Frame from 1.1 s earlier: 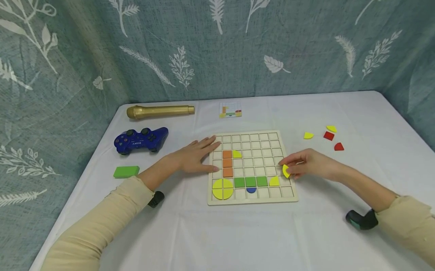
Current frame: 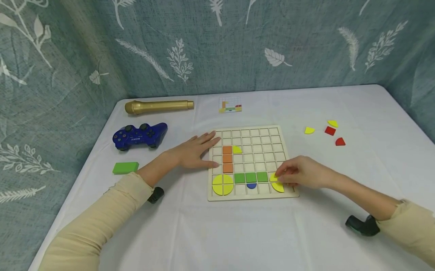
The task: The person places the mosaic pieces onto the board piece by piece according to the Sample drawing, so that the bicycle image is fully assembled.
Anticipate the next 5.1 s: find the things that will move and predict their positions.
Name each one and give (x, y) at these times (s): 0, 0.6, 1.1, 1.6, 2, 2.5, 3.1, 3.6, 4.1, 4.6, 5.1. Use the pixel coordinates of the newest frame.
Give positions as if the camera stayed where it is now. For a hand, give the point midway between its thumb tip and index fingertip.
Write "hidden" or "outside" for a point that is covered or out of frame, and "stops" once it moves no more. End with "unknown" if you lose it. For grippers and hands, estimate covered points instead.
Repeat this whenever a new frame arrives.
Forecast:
yellow quarter-circle mosaic piece: (309, 130) (309, 130) (309, 130) (309, 130) (309, 130) (305, 130) (302, 130) (303, 130) (300, 139) (290, 160) (285, 176)
right hand: (267, 180) (267, 181) (275, 174) (304, 137) (313, 123) (297, 123) (288, 128) (287, 129) (285, 137) (279, 157) (273, 172)

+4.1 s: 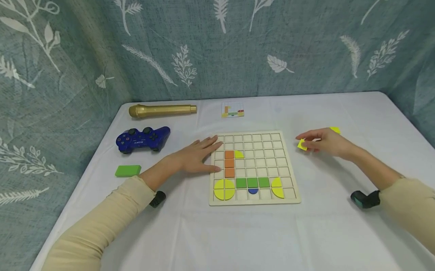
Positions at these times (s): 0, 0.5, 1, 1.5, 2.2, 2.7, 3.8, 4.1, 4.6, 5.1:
yellow quarter-circle mosaic piece: (302, 145) (293, 165) (288, 181) stops
right hand: (288, 142) (281, 162) (275, 177) (275, 178) (277, 168) (302, 141) (327, 123) (324, 125) (323, 127) (327, 124)

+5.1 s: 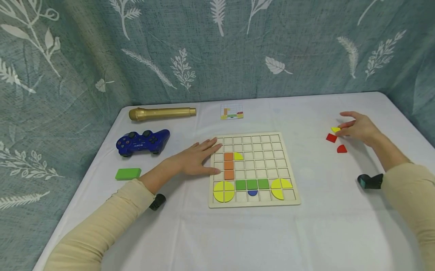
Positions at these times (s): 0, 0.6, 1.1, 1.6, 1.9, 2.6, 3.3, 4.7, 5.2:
yellow quarter-circle mosaic piece: (336, 129) (339, 124) (324, 136) (306, 161) (296, 177) (288, 192) stops
right hand: (326, 124) (323, 126) (311, 134) (295, 160) (285, 173) (279, 188) (279, 183) (327, 130) (328, 136)

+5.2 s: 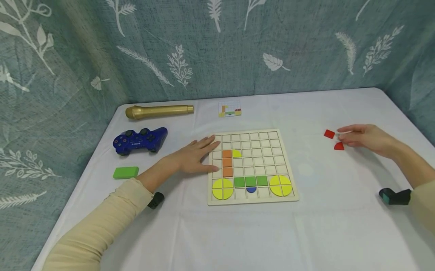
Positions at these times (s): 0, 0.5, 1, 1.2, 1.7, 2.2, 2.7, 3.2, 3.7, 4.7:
red quarter-circle mosaic piece: (338, 146) (339, 147) (334, 143) (326, 143) (296, 155) (277, 166) (272, 170) stops
right hand: (325, 133) (326, 143) (321, 140) (313, 140) (285, 152) (268, 163) (263, 166) (261, 160) (258, 162) (293, 125)

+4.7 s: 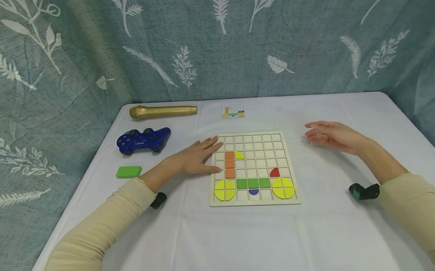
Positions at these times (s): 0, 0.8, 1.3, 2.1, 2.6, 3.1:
red square mosaic piece: (333, 137) (333, 137) (332, 137) (328, 139) (300, 160) (286, 170)
right hand: (297, 128) (320, 127) (317, 132) (315, 137) (289, 158) (276, 169)

